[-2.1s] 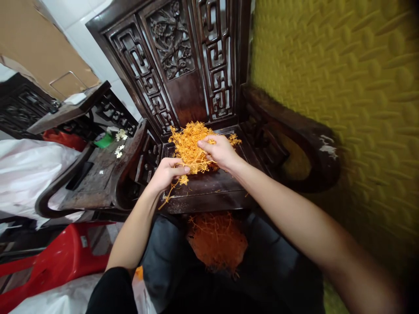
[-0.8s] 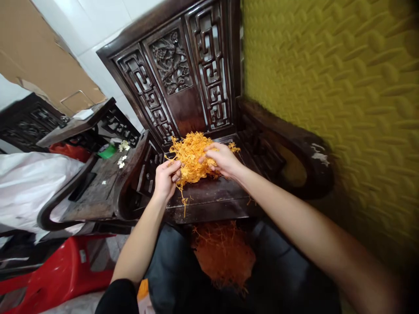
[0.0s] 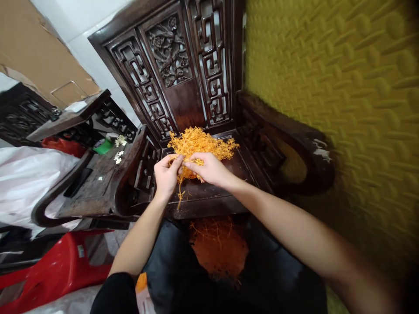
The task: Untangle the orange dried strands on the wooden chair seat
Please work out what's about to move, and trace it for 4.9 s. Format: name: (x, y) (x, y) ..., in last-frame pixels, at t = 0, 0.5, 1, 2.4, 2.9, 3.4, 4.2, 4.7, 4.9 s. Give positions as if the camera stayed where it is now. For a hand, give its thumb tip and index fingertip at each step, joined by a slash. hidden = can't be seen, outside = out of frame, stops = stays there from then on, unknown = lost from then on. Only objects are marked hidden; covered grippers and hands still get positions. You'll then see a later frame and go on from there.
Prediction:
thin orange branching stem: (180, 179) (162, 195) (157, 198) (192, 182) (180, 198) (189, 187) (190, 192) (181, 197) (174, 196)
left hand: (179, 154)/(178, 158) (145, 167)/(145, 182) (134, 167)/(138, 186) (202, 172)/(192, 158) (190, 167)/(184, 158) (181, 160)/(184, 157) (181, 161)/(183, 165) (192, 174)/(193, 179) (187, 176)/(188, 182)
right hand: (185, 163)/(186, 164) (227, 131)/(230, 134) (199, 166)/(197, 166) (193, 151)/(197, 156) (200, 145)/(199, 154) (193, 150)/(192, 148) (190, 162)/(195, 164) (197, 150)/(199, 151) (215, 133)/(221, 137)

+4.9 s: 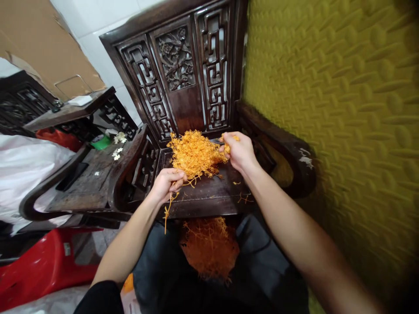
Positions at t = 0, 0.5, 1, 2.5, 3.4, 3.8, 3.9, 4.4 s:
thin orange branching stem: (174, 192) (172, 200) (210, 231) hidden hidden hidden hidden hidden
tangled clump of orange strands: (195, 154) (195, 154) (195, 154) (188, 156) (222, 137) (235, 52) (250, 1) (195, 128)
left hand: (188, 174)/(188, 180) (194, 186)/(193, 192) (211, 237)/(214, 225) (128, 224)/(127, 231) (189, 168)/(185, 159) (191, 172)/(188, 163) (192, 172)/(189, 164) (179, 135)/(176, 130)
right hand: (216, 136)/(220, 140) (207, 143)/(210, 149) (220, 131)/(222, 132) (201, 164)/(204, 154) (246, 111)/(239, 106) outside outside (200, 110)/(195, 108)

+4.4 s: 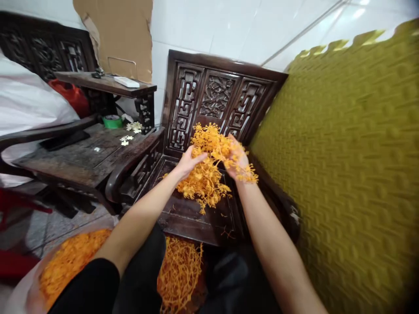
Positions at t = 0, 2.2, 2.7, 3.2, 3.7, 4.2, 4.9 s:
tangled clump of orange strands: (216, 153) (204, 173) stops
orange sprig with florets: hidden (236, 154) (232, 160) (225, 170) (205, 172) (206, 181) (205, 210)
left hand: (202, 152)/(198, 146) (174, 175)/(171, 164) (187, 184)/(189, 177) (186, 152)/(183, 158) (211, 169)/(208, 160) (217, 178)/(210, 176) (217, 182)/(215, 178)
right hand: (234, 142)/(226, 138) (250, 160)/(246, 156) unknown

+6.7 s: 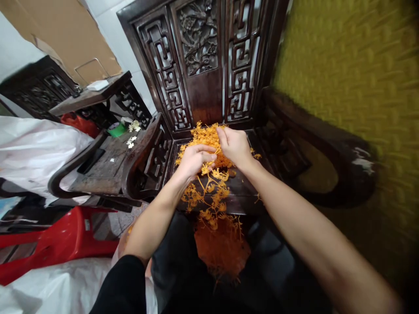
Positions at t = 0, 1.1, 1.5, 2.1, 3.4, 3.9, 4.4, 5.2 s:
orange sprig with florets: (207, 185) (204, 172) (202, 174) (196, 170) (200, 176) (199, 174) (195, 168) (192, 170)
left hand: (218, 156)/(215, 152) (204, 141)/(201, 143) (202, 142)/(199, 144) (186, 138)/(184, 139) (198, 141)/(193, 140) (194, 136)/(193, 135) (190, 133)/(185, 134) (182, 134)/(177, 136)
right hand: (218, 128)/(223, 143) (204, 153)/(214, 156) (199, 159)/(206, 159) (210, 149)/(214, 154) (249, 132)/(257, 128) (213, 146)/(216, 153) (201, 155)/(200, 152) (193, 168)/(199, 158)

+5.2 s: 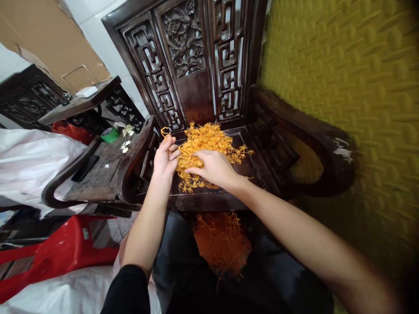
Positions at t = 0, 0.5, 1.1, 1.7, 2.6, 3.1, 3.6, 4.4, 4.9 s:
orange sprig with florets: (186, 170) (184, 168) (180, 176) (184, 169) (182, 170) (188, 163) (203, 172) (208, 177) (197, 177)
left hand: (173, 136)/(169, 138) (171, 133)/(171, 138) (160, 138)/(164, 141) (168, 134)/(173, 139) (164, 134)/(168, 142) (189, 146)/(184, 149) (206, 153)/(200, 158) (210, 163)/(202, 166) (206, 174)/(200, 176)
right hand: (186, 168)/(192, 158) (208, 146)/(208, 148) (254, 114)/(261, 111) (184, 164)/(190, 169) (182, 160)/(184, 164) (193, 153)/(195, 157) (206, 128)/(204, 136) (241, 109)/(235, 122) (203, 155)/(207, 160)

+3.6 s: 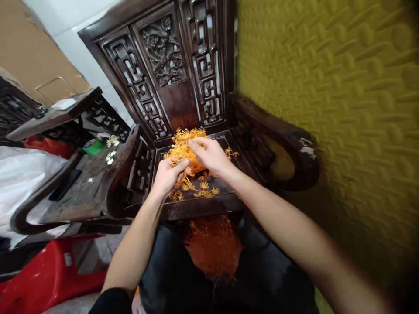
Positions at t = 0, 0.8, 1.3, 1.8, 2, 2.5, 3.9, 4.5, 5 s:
orange sprig with florets: (190, 179) (194, 184) (185, 184) (183, 177) (165, 160) (168, 162) (153, 156) (179, 170) (182, 165)
left hand: (191, 160)/(186, 165) (195, 169)/(188, 172) (192, 180)/(187, 183) (173, 150)/(171, 155) (161, 143)/(162, 148) (161, 146)/(162, 151) (172, 148)/(174, 153) (190, 168)/(188, 158) (184, 162)/(183, 154)
right hand: (189, 135)/(188, 143) (220, 116)/(217, 128) (188, 162)/(194, 166) (208, 134)/(206, 134) (196, 162)/(197, 155) (182, 154)/(190, 160) (217, 128)/(219, 137) (183, 167)/(176, 156) (188, 156)/(192, 161)

